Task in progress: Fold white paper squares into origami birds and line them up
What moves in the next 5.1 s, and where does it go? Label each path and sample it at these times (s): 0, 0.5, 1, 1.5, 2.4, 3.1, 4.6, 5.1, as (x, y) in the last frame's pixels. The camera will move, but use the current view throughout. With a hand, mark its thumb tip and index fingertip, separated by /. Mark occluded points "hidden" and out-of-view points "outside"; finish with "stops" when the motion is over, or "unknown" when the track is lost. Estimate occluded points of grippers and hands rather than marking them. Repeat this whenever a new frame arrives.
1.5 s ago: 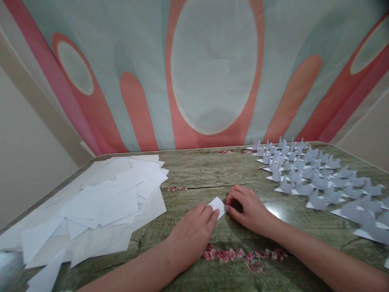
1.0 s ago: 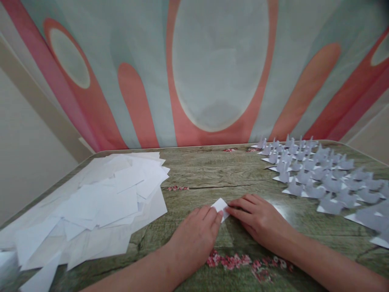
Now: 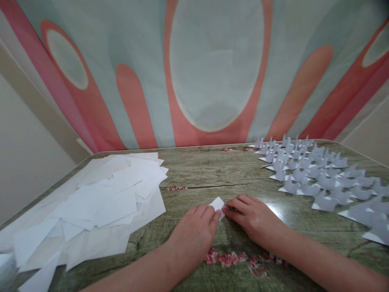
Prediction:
left hand: (212, 226)/(221, 214) (212, 226)/(221, 215) (213, 223)/(221, 215) (212, 209)/(214, 195) (217, 218)/(222, 211) (219, 232)/(217, 220) (226, 237)/(224, 218) (217, 224)/(223, 217)

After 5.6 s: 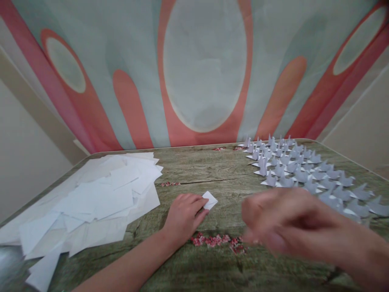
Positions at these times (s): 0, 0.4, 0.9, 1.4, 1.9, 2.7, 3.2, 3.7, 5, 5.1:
small folded white paper: (209, 201) (210, 202) (208, 206) (206, 207) stops
left hand: (208, 211)/(210, 204) (207, 212)/(211, 208) (199, 212)/(207, 210) (204, 214)/(207, 205) (204, 216)/(207, 207) (202, 221)/(205, 220) (201, 236)/(205, 213) stops
right hand: (260, 246)/(243, 244) (223, 199)/(207, 190) (222, 205)/(209, 197) (219, 211)/(210, 203) (215, 210)/(209, 210) (208, 205)/(209, 208) (209, 203)/(209, 207) (208, 203)/(208, 207) (209, 203)/(210, 205) (209, 203)/(210, 204)

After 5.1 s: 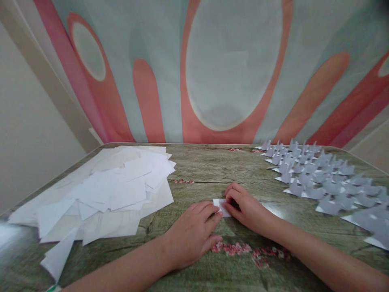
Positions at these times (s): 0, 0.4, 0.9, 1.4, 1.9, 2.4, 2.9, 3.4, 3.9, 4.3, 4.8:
small folded white paper: (222, 208) (221, 206) (221, 206) (222, 207) (221, 207) (221, 206) (222, 206) (223, 209) (223, 219) (219, 212) (221, 210)
left hand: (220, 242)/(225, 217) (221, 241)/(226, 217) (223, 241)/(226, 219) (222, 242)/(226, 220) (221, 242)/(223, 220) (213, 222)/(221, 217) (220, 234)/(222, 219) (216, 222)/(219, 209) (217, 225)/(217, 210) (207, 218)/(215, 215) (213, 218)/(216, 218)
right hand: (226, 204)/(228, 205) (226, 204)/(228, 205) (226, 204)/(228, 204) (229, 199)/(232, 201) (224, 204)/(226, 200) (225, 203)/(226, 199) (225, 203)/(225, 198) (225, 210)/(226, 204) (225, 217)/(226, 216) (231, 212)/(226, 215) (231, 215)/(229, 217)

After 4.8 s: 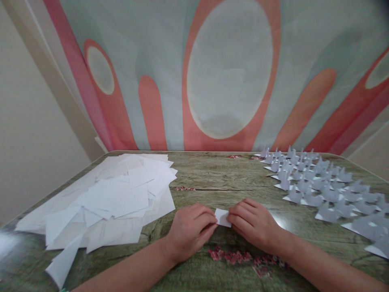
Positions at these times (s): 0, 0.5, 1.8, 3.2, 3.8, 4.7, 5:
left hand: (215, 225)/(218, 225) (218, 228)/(218, 227) (222, 242)/(227, 229) (223, 248)/(225, 230) (223, 251)/(226, 228) (227, 252)/(225, 229) (227, 251)/(226, 230)
right hand: (233, 222)/(230, 224) (232, 224)/(232, 228) (233, 221)/(234, 226) (234, 218)/(234, 223) (233, 218)/(235, 223) (233, 219)/(233, 222) (235, 218)/(232, 216)

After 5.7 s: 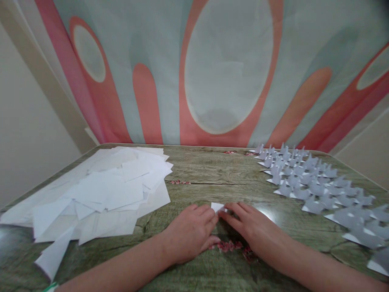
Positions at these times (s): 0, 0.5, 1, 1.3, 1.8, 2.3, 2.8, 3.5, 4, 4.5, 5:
left hand: (219, 244)/(219, 222) (219, 244)/(221, 219) (218, 242)/(219, 220) (219, 241)/(220, 221) (216, 239)/(214, 224) (206, 215)/(218, 201) (211, 221)/(222, 212) (214, 220)/(217, 221) (218, 211)/(216, 215) stops
right hand: (236, 224)/(221, 214) (233, 229)/(222, 215) (239, 223)/(226, 215) (236, 223)/(223, 213) (236, 226)/(223, 213) (238, 230)/(223, 211) (226, 232)/(223, 218) (227, 224)/(216, 215) (231, 223)/(218, 217) (246, 229)/(221, 214) (243, 237)/(220, 219)

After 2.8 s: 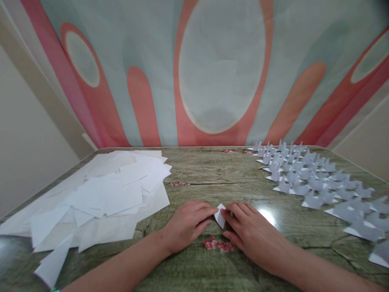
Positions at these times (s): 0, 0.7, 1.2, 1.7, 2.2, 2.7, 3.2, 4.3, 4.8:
left hand: (211, 221)/(221, 212) (214, 221)/(216, 221) (217, 211)/(216, 215) (217, 209)/(217, 212) (217, 210)/(217, 213) (215, 231)/(221, 214) (220, 241)/(221, 217) stops
right hand: (226, 232)/(223, 218) (227, 224)/(216, 216) (231, 223)/(218, 217) (246, 228)/(221, 214) (244, 236)/(219, 219) (240, 234)/(219, 220) (244, 234)/(219, 220) (240, 236)/(220, 221) (241, 236)/(221, 224)

